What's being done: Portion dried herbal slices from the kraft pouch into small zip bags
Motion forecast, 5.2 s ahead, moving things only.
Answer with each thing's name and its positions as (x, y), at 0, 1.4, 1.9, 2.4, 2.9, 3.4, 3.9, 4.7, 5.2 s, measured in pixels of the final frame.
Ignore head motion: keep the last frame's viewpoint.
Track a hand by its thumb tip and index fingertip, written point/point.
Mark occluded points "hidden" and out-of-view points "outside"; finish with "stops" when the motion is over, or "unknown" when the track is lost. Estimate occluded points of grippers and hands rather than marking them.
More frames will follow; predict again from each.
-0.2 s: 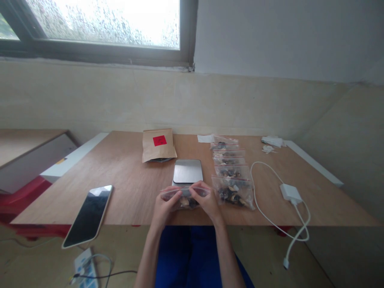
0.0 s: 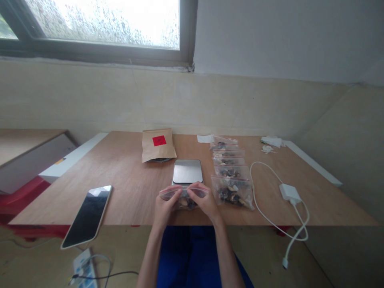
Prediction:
clear zip bag with red seal: (185, 198) (184, 197) (184, 198) (184, 199) (184, 200) (224, 167) (217, 173) stops
left hand: (182, 190)/(181, 188) (182, 189)/(180, 190) (178, 188)/(177, 191) (161, 184)/(175, 194) (157, 183)/(174, 190) (164, 185)/(171, 189) (163, 186)/(169, 189) (157, 183)/(161, 181) (160, 162)/(153, 150)
right hand: (188, 190)/(188, 191) (185, 187)/(185, 189) (192, 185)/(186, 186) (205, 179)/(190, 191) (192, 186)/(187, 190) (242, 169)/(235, 163) (214, 174)/(212, 168) stops

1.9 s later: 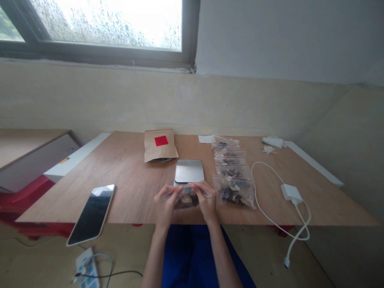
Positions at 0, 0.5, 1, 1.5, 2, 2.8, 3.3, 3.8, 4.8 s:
clear zip bag with red seal: (187, 197) (186, 198) (186, 199) (226, 167) (219, 172) stops
kraft paper pouch with red label: (160, 146) (160, 146) (160, 146) (160, 146) (160, 146) (160, 146) (161, 145) (163, 140) (168, 148)
left hand: (181, 187)/(180, 191) (164, 183)/(178, 193) (160, 182)/(177, 189) (166, 184)/(173, 188) (165, 185)/(171, 189) (159, 182)/(163, 181) (162, 162)/(155, 150) (156, 144)/(156, 144) (153, 130)/(146, 123)
right hand: (194, 184)/(188, 186) (207, 178)/(193, 190) (194, 185)/(189, 189) (243, 169)/(236, 163) (216, 174)/(213, 168) stops

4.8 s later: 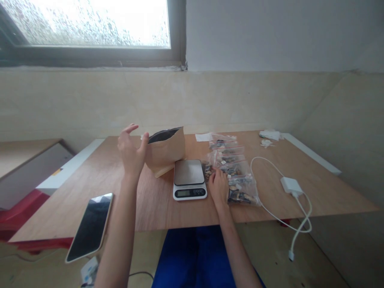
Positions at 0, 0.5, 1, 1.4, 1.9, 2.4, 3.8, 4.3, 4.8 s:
clear zip bag with red seal: (217, 170) (216, 170) (179, 186) (183, 191) (186, 183) (179, 184) hidden hidden (161, 180)
left hand: (147, 135)/(138, 127) (177, 180)/(179, 178) (181, 184)/(184, 191) (183, 187)/(183, 197) (162, 187)/(164, 200) (171, 182)/(181, 178) unknown
right hand: (214, 174)/(212, 169) (217, 168)/(216, 161) (186, 183)/(178, 184) (183, 188)/(183, 193) (207, 176)/(209, 182) (195, 178)/(198, 175) (158, 184)/(160, 172) (156, 184)/(157, 176) (159, 178)/(157, 171)

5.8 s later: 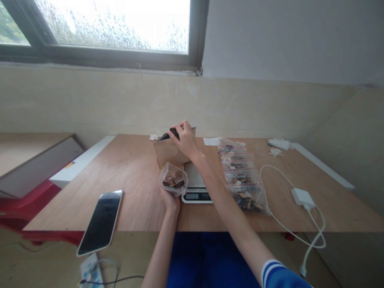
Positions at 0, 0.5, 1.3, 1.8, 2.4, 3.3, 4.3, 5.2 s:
right hand: (169, 132)/(171, 130) (167, 131)/(172, 134) (178, 190)/(173, 188) (175, 190)/(173, 190) (171, 196)/(171, 191) (172, 188)/(167, 188) (183, 165)/(181, 160) (179, 131)/(175, 125)

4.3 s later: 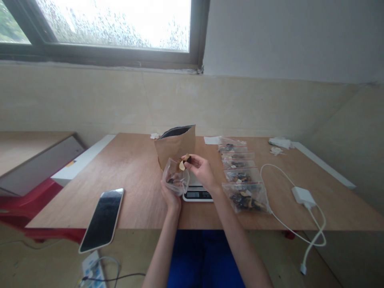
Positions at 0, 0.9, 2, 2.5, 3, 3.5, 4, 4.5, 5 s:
left hand: (165, 177)/(169, 171) (167, 177)/(170, 171) (167, 176)/(170, 171) (165, 179)/(173, 174) (168, 177)/(175, 173) (168, 178)/(176, 175) (166, 178)/(176, 178) (167, 176)/(175, 174) (166, 177)/(172, 170)
right hand: (184, 163)/(182, 158) (180, 130)/(176, 124) (182, 144)/(176, 148) (175, 185)/(170, 189) (181, 196)/(176, 194) (185, 200)/(178, 197) (182, 186)/(175, 188) (183, 127)/(180, 125) (177, 131)/(171, 128)

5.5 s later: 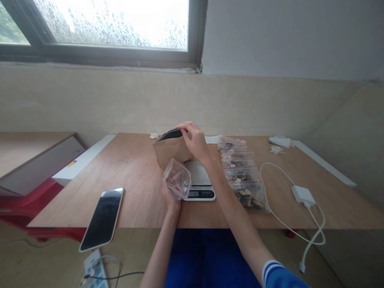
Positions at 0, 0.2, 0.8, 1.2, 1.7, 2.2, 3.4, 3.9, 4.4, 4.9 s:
clear zip bag with red seal: (178, 179) (181, 181) (196, 200) (186, 194) (163, 198) stops
clear zip bag with red seal: (248, 198) (248, 198) (248, 198) (248, 198) (248, 198) (252, 196) (208, 199) (212, 194) (186, 182) (175, 177)
left hand: (166, 177)/(172, 170) (166, 177)/(177, 175) (183, 187)/(180, 188) (172, 184)/(169, 186) (163, 186)/(155, 177) (168, 189)/(169, 182) (206, 188)/(203, 200) (192, 186)/(186, 200) (178, 179)/(190, 176) (166, 177)/(174, 172)
right hand: (183, 129)/(176, 131) (194, 148)/(190, 145) (210, 173)/(203, 175) (190, 207)/(189, 195) (233, 188)/(230, 180) (245, 184)/(240, 183) (205, 192)/(208, 200) (229, 180)/(233, 192) (199, 177)/(200, 183) (173, 177)/(168, 171)

